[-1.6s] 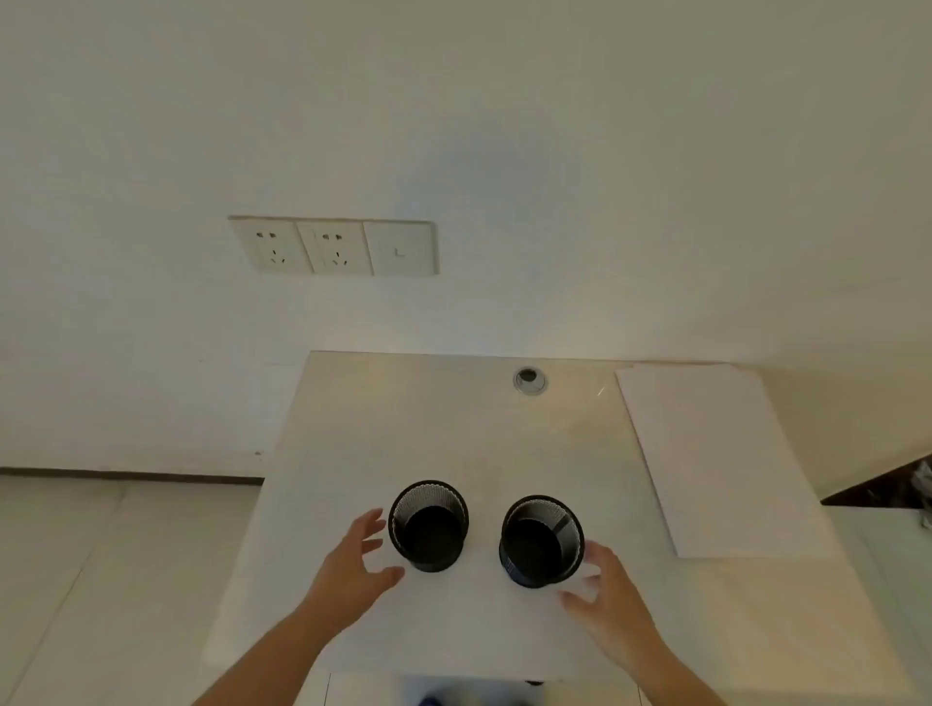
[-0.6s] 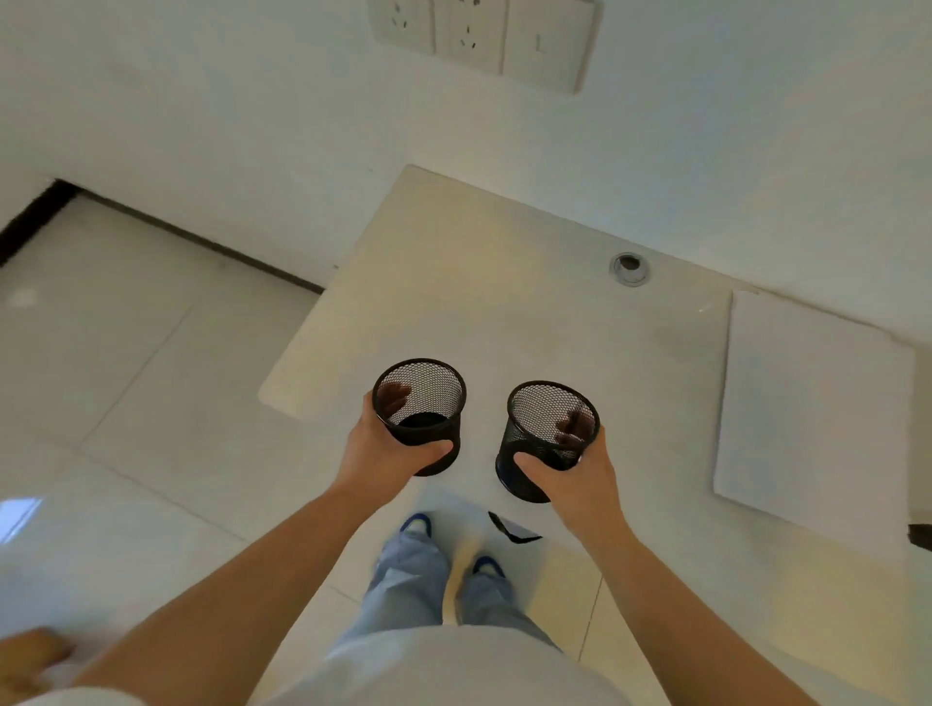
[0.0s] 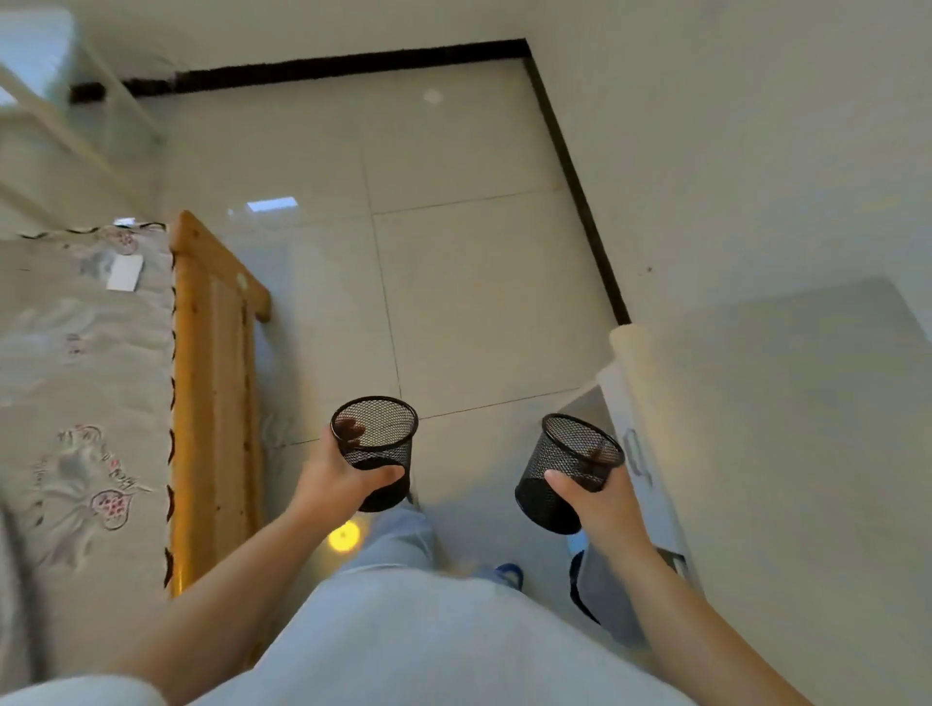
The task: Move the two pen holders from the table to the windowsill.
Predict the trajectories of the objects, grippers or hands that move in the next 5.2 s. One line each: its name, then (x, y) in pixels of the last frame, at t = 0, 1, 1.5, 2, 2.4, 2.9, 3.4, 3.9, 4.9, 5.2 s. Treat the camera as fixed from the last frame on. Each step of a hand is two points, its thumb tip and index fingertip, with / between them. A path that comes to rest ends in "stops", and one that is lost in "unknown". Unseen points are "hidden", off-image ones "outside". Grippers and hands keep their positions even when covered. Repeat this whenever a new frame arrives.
black mesh pen holder: (376, 450) (176, 159) (118, 64) outside outside outside outside outside outside outside
black mesh pen holder: (569, 472) (364, 145) (293, 40) outside outside outside outside outside outside outside
left hand: (399, 470)/(362, 426) (203, 153)/(159, 152) (142, 62)/(104, 58) outside outside outside outside outside outside outside
right hand: (542, 476)/(568, 449) (337, 136)/(365, 132) (264, 22)/(297, 28) outside outside outside outside outside outside outside

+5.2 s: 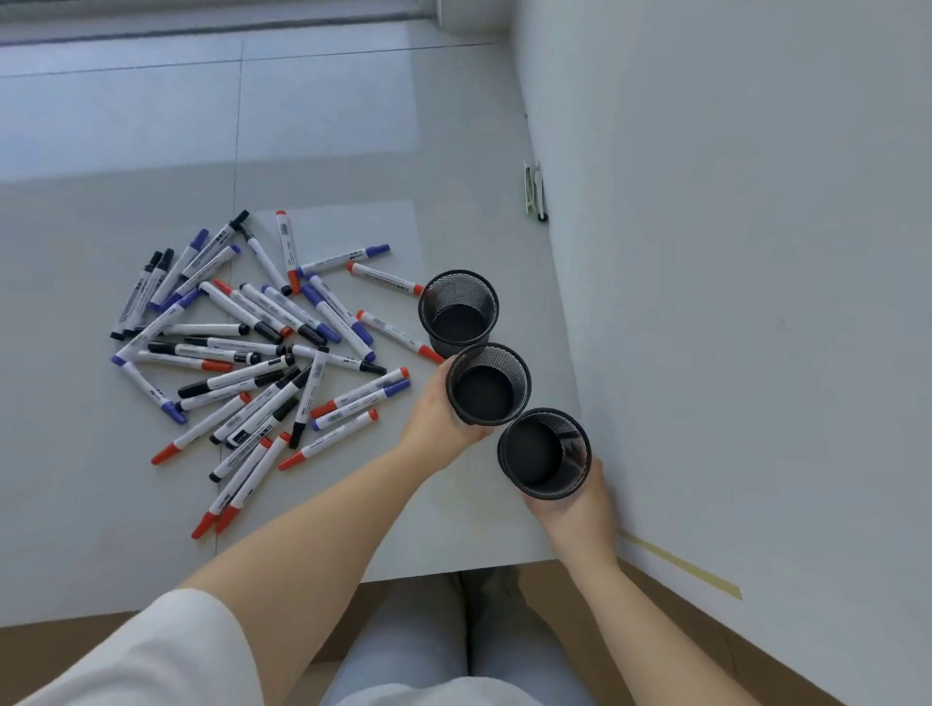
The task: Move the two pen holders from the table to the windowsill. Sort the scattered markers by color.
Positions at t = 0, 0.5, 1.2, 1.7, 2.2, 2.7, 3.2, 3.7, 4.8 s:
black mesh pen holder: (543, 453) (564, 454) stops
bunch of black markers: (245, 396) (245, 396) (245, 396) (251, 382) (255, 355) (271, 394) (214, 366) (6, 450) outside
bunch of black markers: (309, 396) (309, 396) (309, 396) (322, 391) (334, 360) (325, 351) (287, 338) (85, 452) outside
left hand: (498, 427)/(470, 359) (323, 471)/(316, 444) (171, 402)/(186, 389) (248, 381)/(244, 364) (245, 368)/(244, 366) (266, 416)/(258, 402) (222, 393)/(206, 400) (21, 473)/outside outside
right hand: (520, 483)/(541, 443) (441, 497)/(437, 498) (292, 429)/(295, 420) (317, 383)/(331, 395) (339, 373)/(336, 385) (334, 363)/(341, 347) (285, 360)/(288, 367) (78, 464)/(71, 465) (40, 461)/(24, 466)

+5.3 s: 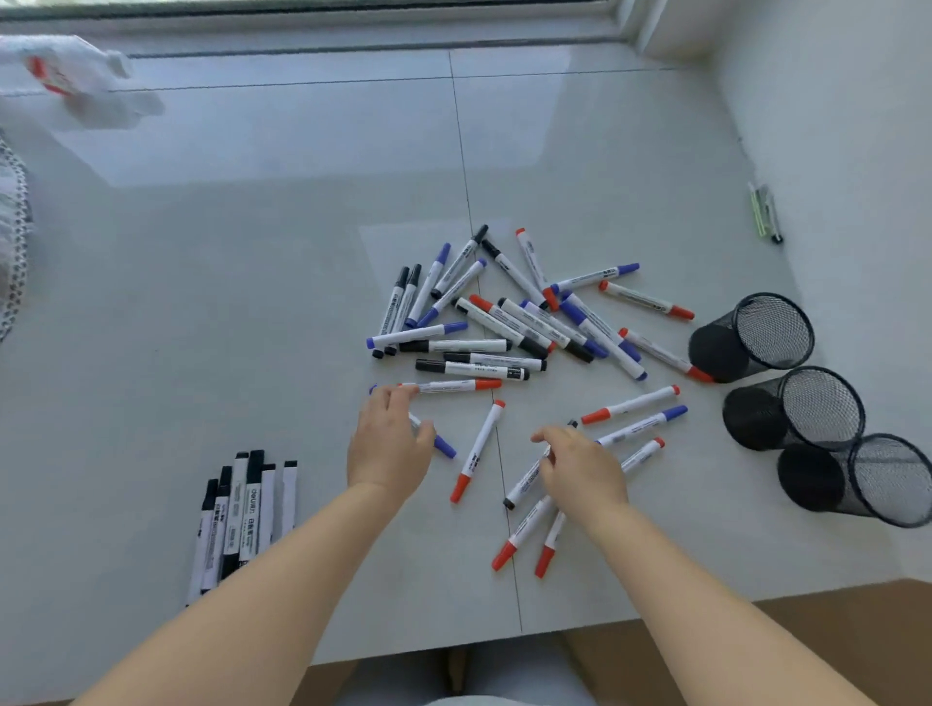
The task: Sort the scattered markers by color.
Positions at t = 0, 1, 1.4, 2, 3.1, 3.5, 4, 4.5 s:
bunch of black markers: (473, 360) (471, 354) (473, 353) (461, 359) (176, 511) (185, 505) (191, 509) (183, 511)
bunch of black markers: (536, 469) (513, 325) (493, 325) (510, 328) (351, 475) (343, 489) (321, 504) (324, 518)
left hand: (420, 415)/(413, 382) (467, 348)/(425, 367) (472, 339)/(427, 363) (449, 341)/(432, 360) (191, 485)/(180, 496) (197, 488)/(182, 490) (204, 492)/(167, 472) (188, 464)/(165, 443)
right hand: (549, 449)/(536, 434) (506, 325)/(514, 313) (508, 323)/(506, 317) (524, 343)/(532, 338) (344, 507)/(352, 505) (325, 518)/(334, 509) (302, 530)/(325, 478) (332, 498)/(348, 465)

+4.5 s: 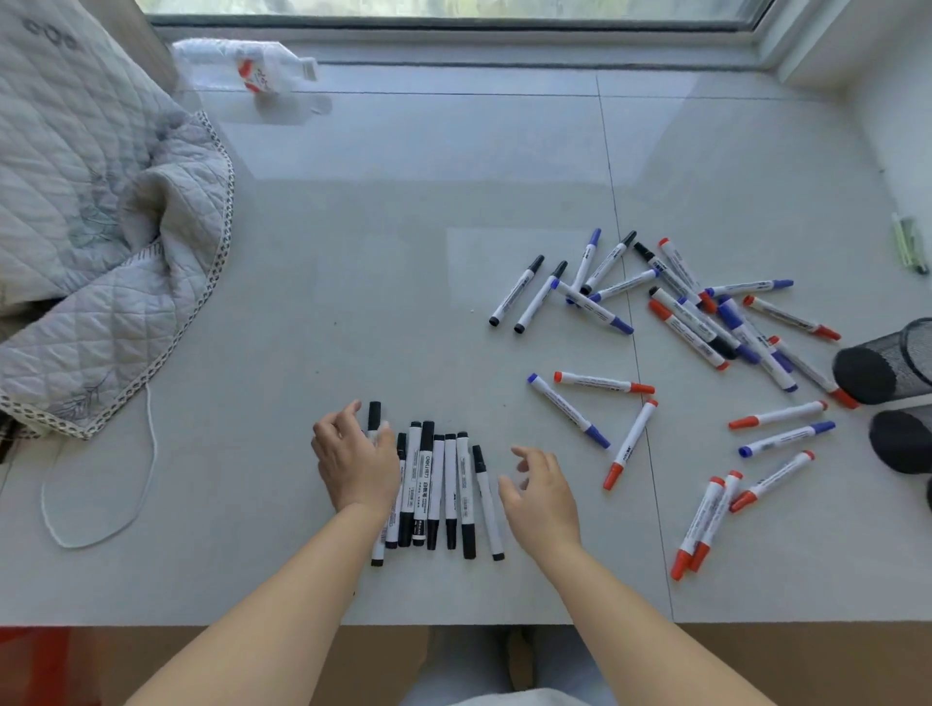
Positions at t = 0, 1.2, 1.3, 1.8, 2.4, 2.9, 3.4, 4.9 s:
bunch of black markers: (374, 466) hidden hidden hidden hidden hidden (362, 486) (362, 486)
bunch of black markers: (529, 293) (543, 281) (540, 284) (545, 250) (619, 251) (540, 263) (323, 430) (316, 493)
bunch of black markers: (693, 323) (680, 308) (682, 321) (680, 290) (680, 255) (638, 303) (521, 452) (482, 482)
left hand: (380, 425)/(355, 404) (544, 294)/(529, 273) (540, 295)/(519, 274) (533, 259)/(531, 269) (597, 268)/(593, 264) (539, 292)/(536, 306) (326, 453)/(318, 456) (406, 439)/(379, 389)
right hand: (504, 471)/(512, 443) (686, 325)/(674, 319) (689, 327)/(672, 314) (692, 299)/(698, 290) (691, 272)/(696, 272) (629, 324)/(648, 340) (518, 463)/(530, 479) (544, 495)/(549, 478)

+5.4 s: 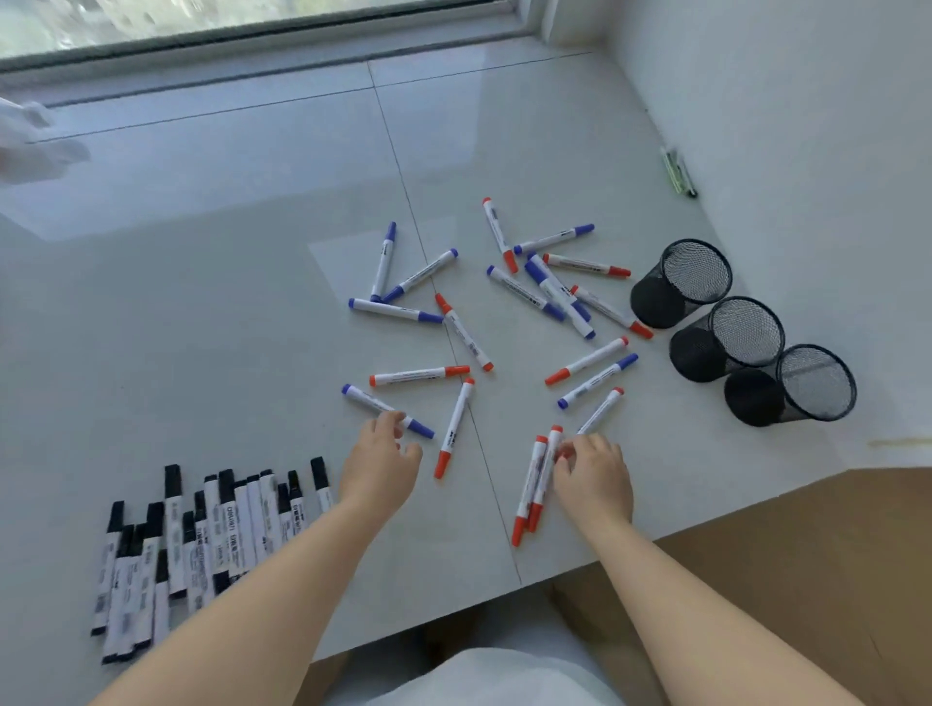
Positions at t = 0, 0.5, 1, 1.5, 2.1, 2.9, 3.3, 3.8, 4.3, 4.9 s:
bunch of blue markers: (387, 410) (379, 403) (376, 405) (385, 414) (436, 363) (451, 345) (453, 346) (449, 332) (367, 304) (359, 302)
bunch of blue markers: (597, 381) (593, 387) (602, 374) (607, 411) (570, 441) (568, 438) (570, 429) (565, 419) (570, 358) (515, 290)
red marker: (454, 428) (463, 404) (460, 406) (363, 408) (425, 358) (440, 347) (440, 340) (438, 330) (469, 423) (469, 423)
red marker: (419, 376) (419, 376) (419, 376) (419, 376) (457, 342) (465, 366) stops
red marker: (587, 361) (587, 363) (592, 362) (619, 405) (579, 432) (578, 430) (581, 417) (589, 403) (588, 409) (586, 417)
red marker: (597, 415) (597, 415) (597, 415) (589, 441) (571, 463) (562, 453) (561, 447) (558, 420) stops
left hand: (409, 436)/(401, 409) (451, 414)/(432, 397) (456, 405)/(443, 405) (400, 400)/(366, 425) (424, 375)/(415, 357) (440, 367)/(435, 334) (435, 365)/(432, 343) (444, 344)/(430, 342) (400, 303)/(372, 324) (373, 303)/(369, 325)
right hand: (563, 447)/(564, 439) (604, 381)/(589, 354) (586, 374)/(583, 364) (598, 421)/(610, 438) (550, 436)/(570, 446) (550, 430)/(574, 432) (553, 431)/(575, 426) (550, 415)/(576, 417) (557, 346)/(566, 366) (526, 290)/(526, 284)

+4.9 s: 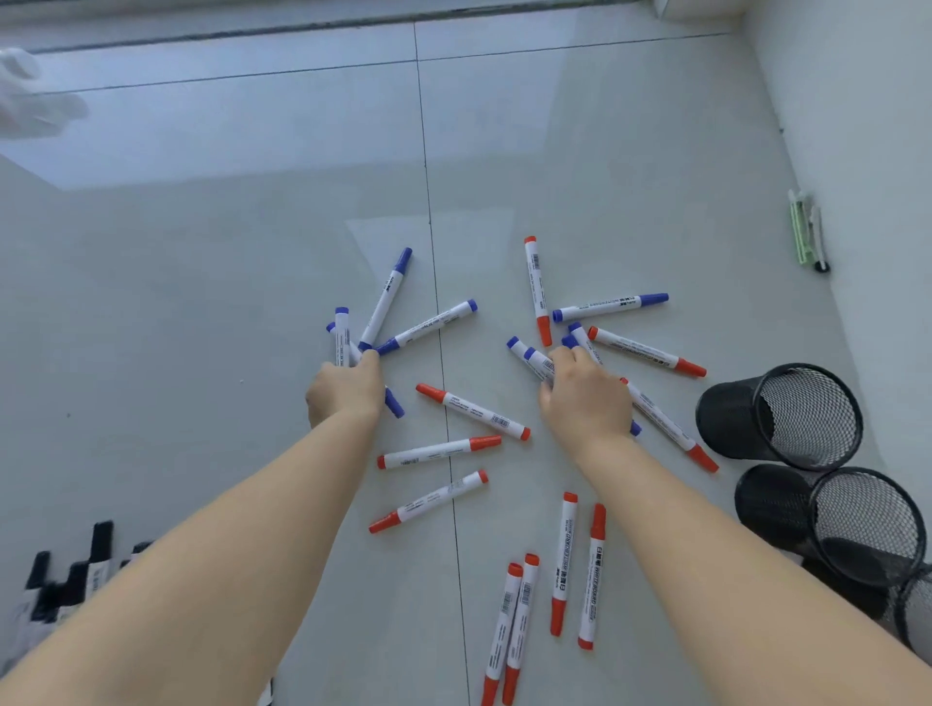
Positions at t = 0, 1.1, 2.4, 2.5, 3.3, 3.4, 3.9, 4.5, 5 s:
bunch of blue markers: (347, 346) (413, 301) (625, 292) (627, 281) (356, 461) (314, 529) (331, 634) stops
bunch of blue markers: (542, 365) (589, 366) (590, 387) (587, 389) (514, 549) (460, 591) (397, 656) (384, 654) (394, 654)
left hand: (360, 356)/(352, 381) (404, 331)/(388, 333) (601, 301)/(589, 295) (605, 292)/(591, 289) (372, 494)/(366, 497) (337, 558)/(331, 564) (341, 660)/(338, 638) (346, 666)/(309, 607) (352, 664)/(306, 596)
right hand: (554, 374)/(557, 362) (586, 379)/(607, 379) (582, 389)/(602, 377) (581, 392)/(605, 380) (492, 532)/(504, 556) (438, 585)/(445, 600) (365, 670)/(386, 645) (373, 663)/(411, 607) (404, 641)/(420, 620)

